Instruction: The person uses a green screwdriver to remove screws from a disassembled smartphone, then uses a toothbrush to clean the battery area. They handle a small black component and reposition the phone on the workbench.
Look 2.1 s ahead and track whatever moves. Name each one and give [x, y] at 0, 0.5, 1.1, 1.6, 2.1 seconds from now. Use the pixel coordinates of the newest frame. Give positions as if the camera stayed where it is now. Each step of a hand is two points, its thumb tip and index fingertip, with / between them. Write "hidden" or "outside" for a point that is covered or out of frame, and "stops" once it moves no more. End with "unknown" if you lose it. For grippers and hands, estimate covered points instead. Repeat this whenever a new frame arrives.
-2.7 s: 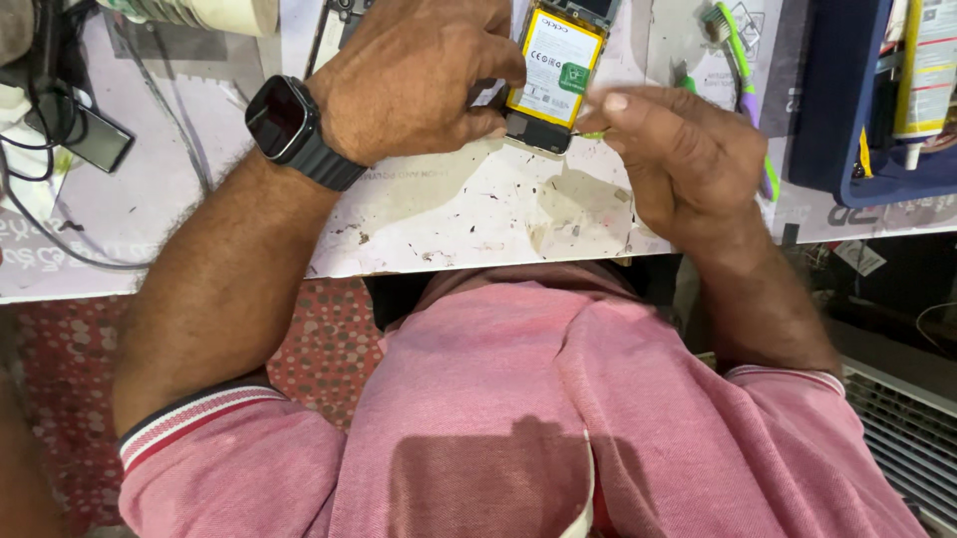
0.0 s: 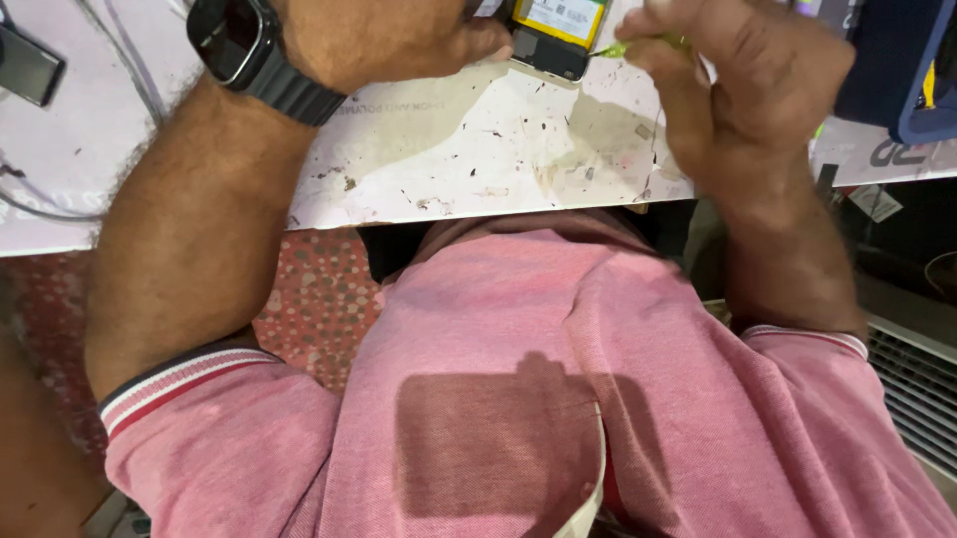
green screwdriver: [646, 48] outside outside outside outside
right hand: [657, 33]/[674, 22] outside outside outside outside

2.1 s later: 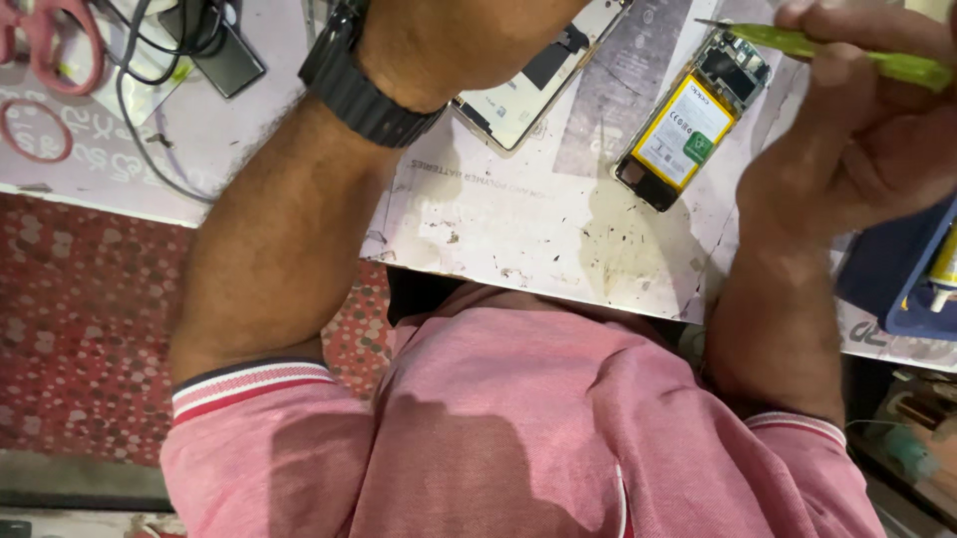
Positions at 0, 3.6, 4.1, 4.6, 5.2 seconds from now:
green screwdriver: [822, 48] [904, 271] stops
small black phone component: hidden hidden hidden [672, 143] [703, 191]

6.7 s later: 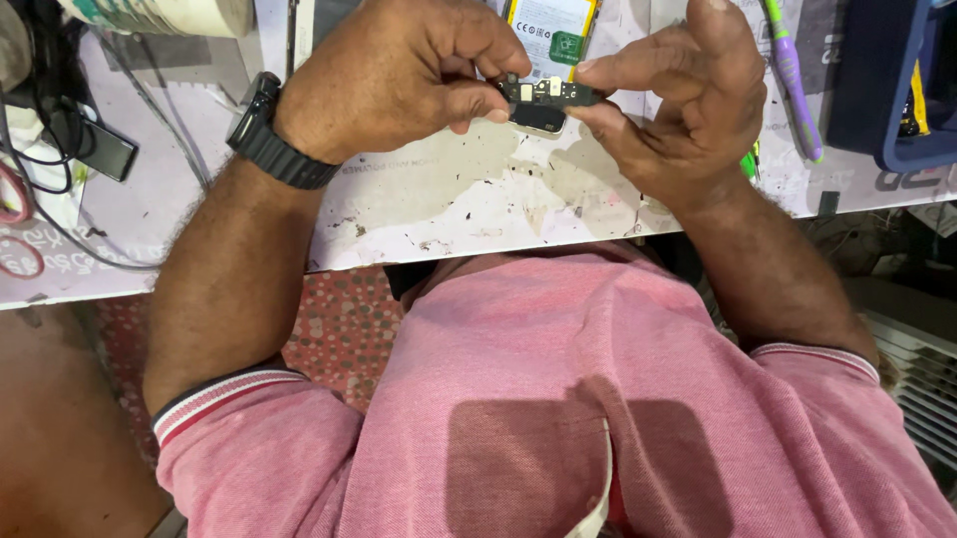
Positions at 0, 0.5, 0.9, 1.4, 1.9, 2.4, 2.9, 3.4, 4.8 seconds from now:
green and purple toothbrush: [787, 57] [787, 57] [760, 28] [598, 85] [589, 72] [615, 31] [626, 14] outside [614, 15]
small black phone component: [547, 93] [534, 80] [534, 53] [552, 14] outside [501, 7] outside outside outside
left hand: [507, 104]/[519, 78] [497, 99]/[515, 68] [496, 81]/[510, 44] [501, 63]/[515, 18] [491, 39]/outside [492, 41]/outside [490, 31]/outside [482, 30]/outside [483, 25]/outside
right hand: [566, 107]/[706, 1] [593, 86]/[621, 40] [767, 67]/[783, 59] [616, 111]/[635, 86] [628, 75]/[649, 64] [645, 52]/[663, 59] [639, 46]/[658, 38] [670, 32]/[693, 12] [633, 35]/[644, 25]

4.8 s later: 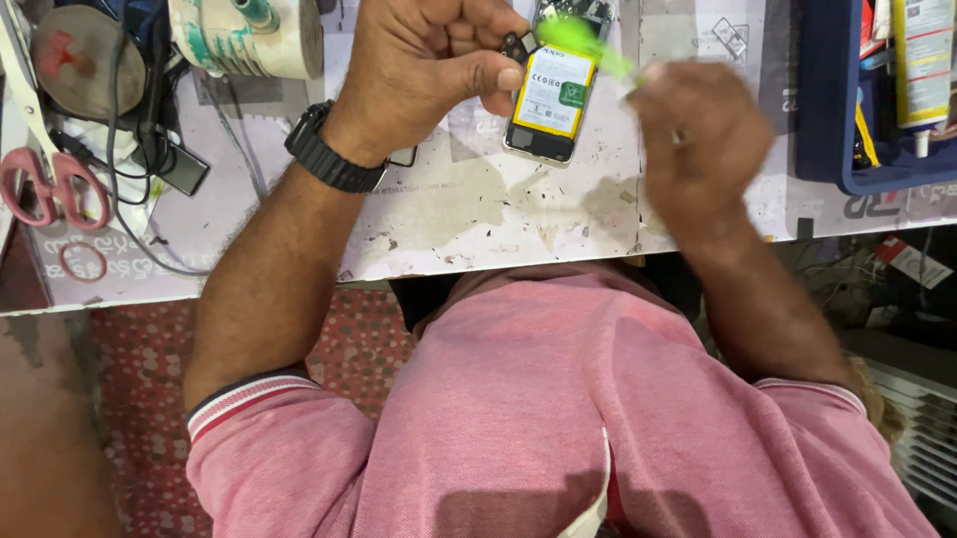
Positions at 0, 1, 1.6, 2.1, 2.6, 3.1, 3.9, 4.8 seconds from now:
green and purple toothbrush: [619, 64] [659, 47] [650, 53] [661, 37] [621, 76] [623, 60] [618, 74] [663, 165]
small black phone component: [522, 42] [527, 36] [541, 39] [540, 30] [529, 37] [525, 40] [516, 56] [529, 81]
left hand: [515, 70]/[518, 28] [515, 65]/[521, 22] [520, 76]/[524, 32] [513, 70]/[519, 29] [515, 69]/[519, 29] [516, 65]/[518, 28] [500, 4]/[488, 47] [496, 31]/[484, 76]
right hand: [634, 82]/[643, 71] [648, 82]/[663, 68] [648, 80]/[672, 67] [656, 68]/[675, 51] [627, 95]/[650, 77] [630, 82]/[653, 65] [622, 94]/[645, 78] [684, 170]/[689, 156]

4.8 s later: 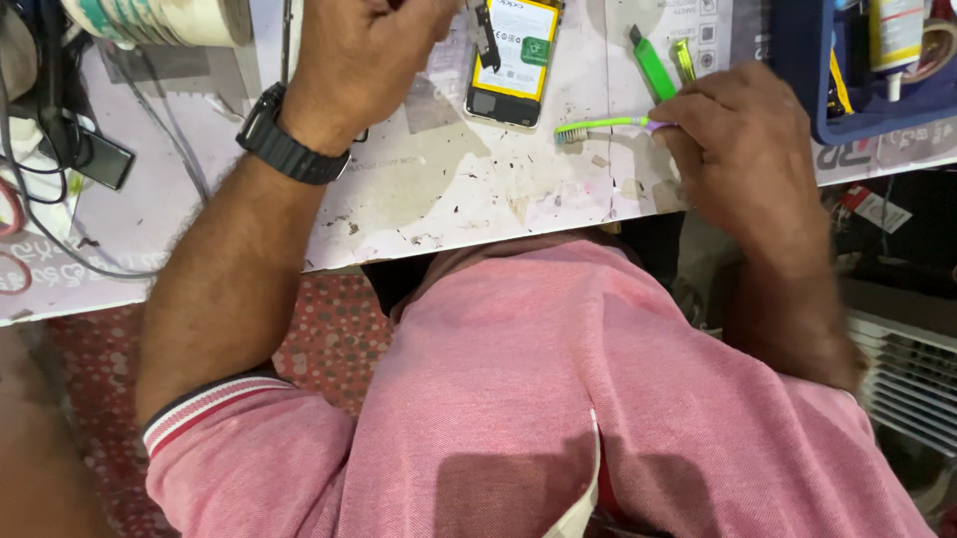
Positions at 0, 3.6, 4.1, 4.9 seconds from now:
opened smartphone with yellow battery: [516, 42] [529, 62] [512, 52] [517, 51]
green and purple toothbrush: [636, 123] [702, 105] stops
small black phone component: [487, 36] hidden hidden [511, 153]
left hand: outside/[438, 32] [509, 97]/[461, 59] [509, 51]/[508, 34] [505, 51]/[510, 21]

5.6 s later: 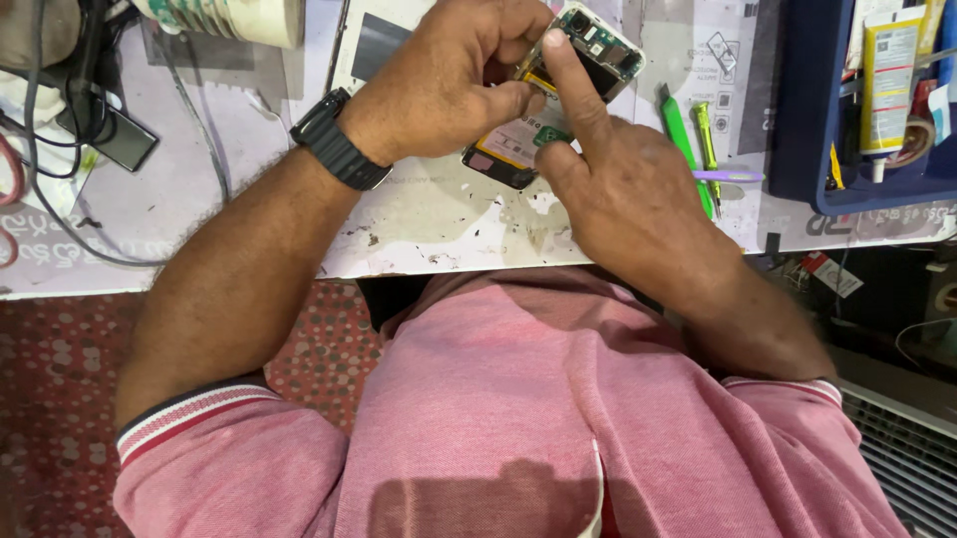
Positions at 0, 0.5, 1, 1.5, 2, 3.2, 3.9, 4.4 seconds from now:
opened smartphone with yellow battery: [550, 99] [555, 95] [550, 90] [546, 85] [542, 94] [528, 116] [526, 112] [535, 99]
small black phone component: [549, 179] [561, 171] [573, 180] [563, 186] [699, 52] [594, 93] [589, 90] [621, 46]
left hand: [536, 99]/[547, 70] [539, 93]/[552, 56] [539, 87]/[555, 45] [531, 75]/[530, 35] [528, 77]/[550, 31] [550, 89]/[546, 86] [545, 87]/[538, 77] [545, 74]/[531, 81]
right hand: [562, 167]/[569, 166] [594, 169]/[604, 165] [612, 178]/[620, 173] [598, 183]/[604, 180] [711, 94]/[720, 65] [613, 93]/[624, 97] [612, 99]/[613, 94] [638, 63]/[660, 55]

